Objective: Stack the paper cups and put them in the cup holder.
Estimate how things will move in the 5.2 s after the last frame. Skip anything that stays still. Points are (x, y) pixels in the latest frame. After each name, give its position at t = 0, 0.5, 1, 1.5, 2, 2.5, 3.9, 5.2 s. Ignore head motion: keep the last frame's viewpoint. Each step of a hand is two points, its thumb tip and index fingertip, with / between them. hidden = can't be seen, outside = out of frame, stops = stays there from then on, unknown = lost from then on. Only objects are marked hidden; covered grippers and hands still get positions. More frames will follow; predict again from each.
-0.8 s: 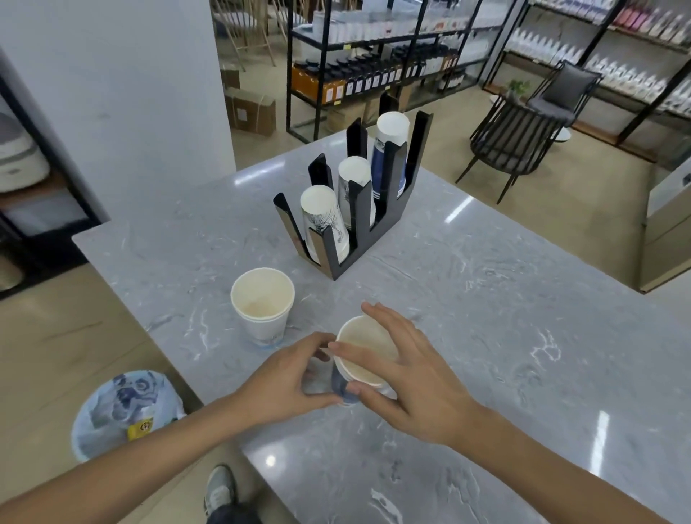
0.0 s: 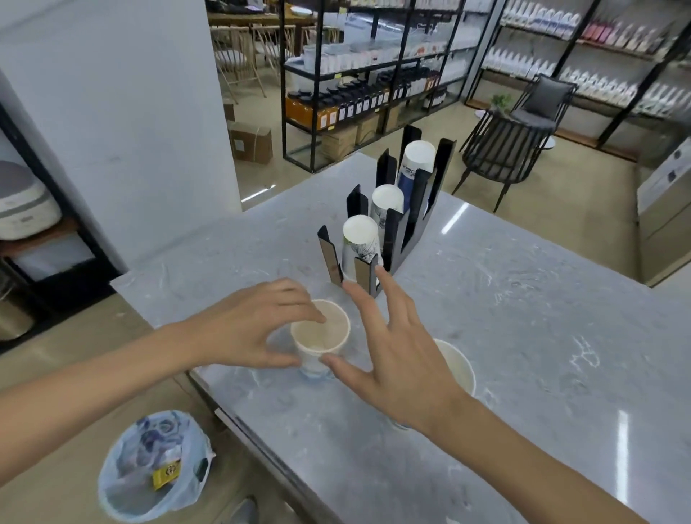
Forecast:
white paper cup stack with light blue band: (320, 338) (319, 330) (320, 309) (341, 241) (416, 163) (402, 156) (382, 193) (387, 199)
dark blue paper cup stack: (451, 376) (451, 376) (451, 376) (451, 376) (451, 376) (451, 376) hidden (432, 391)
left hand: (310, 358)/(323, 320) (289, 341)/(302, 333) (289, 307)/(302, 303) (307, 204)/(326, 178) (364, 159)/(385, 115) (376, 189)/(394, 133) (366, 191)/(384, 175) (405, 369)/(436, 383)
right hand: (325, 353)/(347, 284) (287, 350)/(353, 301) (294, 345)/(340, 308) (322, 273)/(367, 240) (413, 183)/(463, 145) (404, 150)/(426, 106) (378, 201)/(393, 177) (392, 427)/(451, 376)

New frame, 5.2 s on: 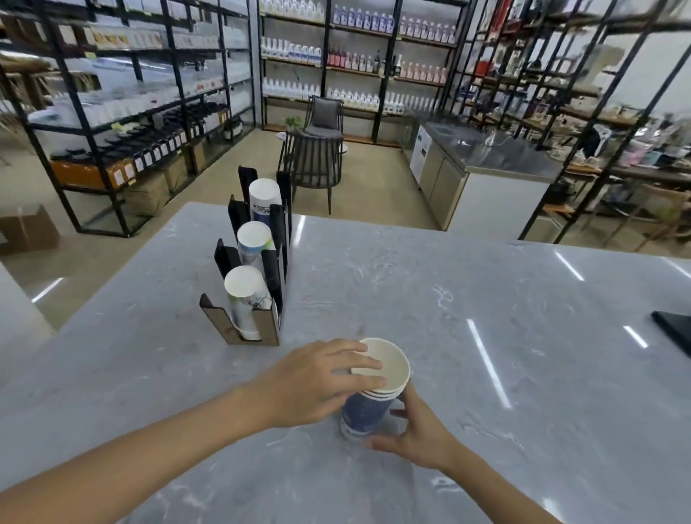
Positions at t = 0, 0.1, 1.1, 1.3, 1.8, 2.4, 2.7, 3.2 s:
dark blue paper cup stack: (374, 389) (374, 391) (315, 244) (306, 212) (278, 143) (257, 138) (256, 154) (260, 179)
left hand: (351, 386)/(379, 381) (348, 385)/(375, 384) (278, 232)/(283, 193) (257, 197)/(260, 175) (256, 188)/(254, 136) (252, 194)/(247, 155) (254, 200)/(250, 162) (254, 197)/(257, 164)
right hand: (361, 443)/(381, 368) (355, 445)/(375, 381) (332, 294)/(344, 259) (331, 250)/(345, 222) (305, 143)/(310, 109) (259, 126)/(248, 102) (254, 150)/(242, 131) (255, 194)/(268, 160)

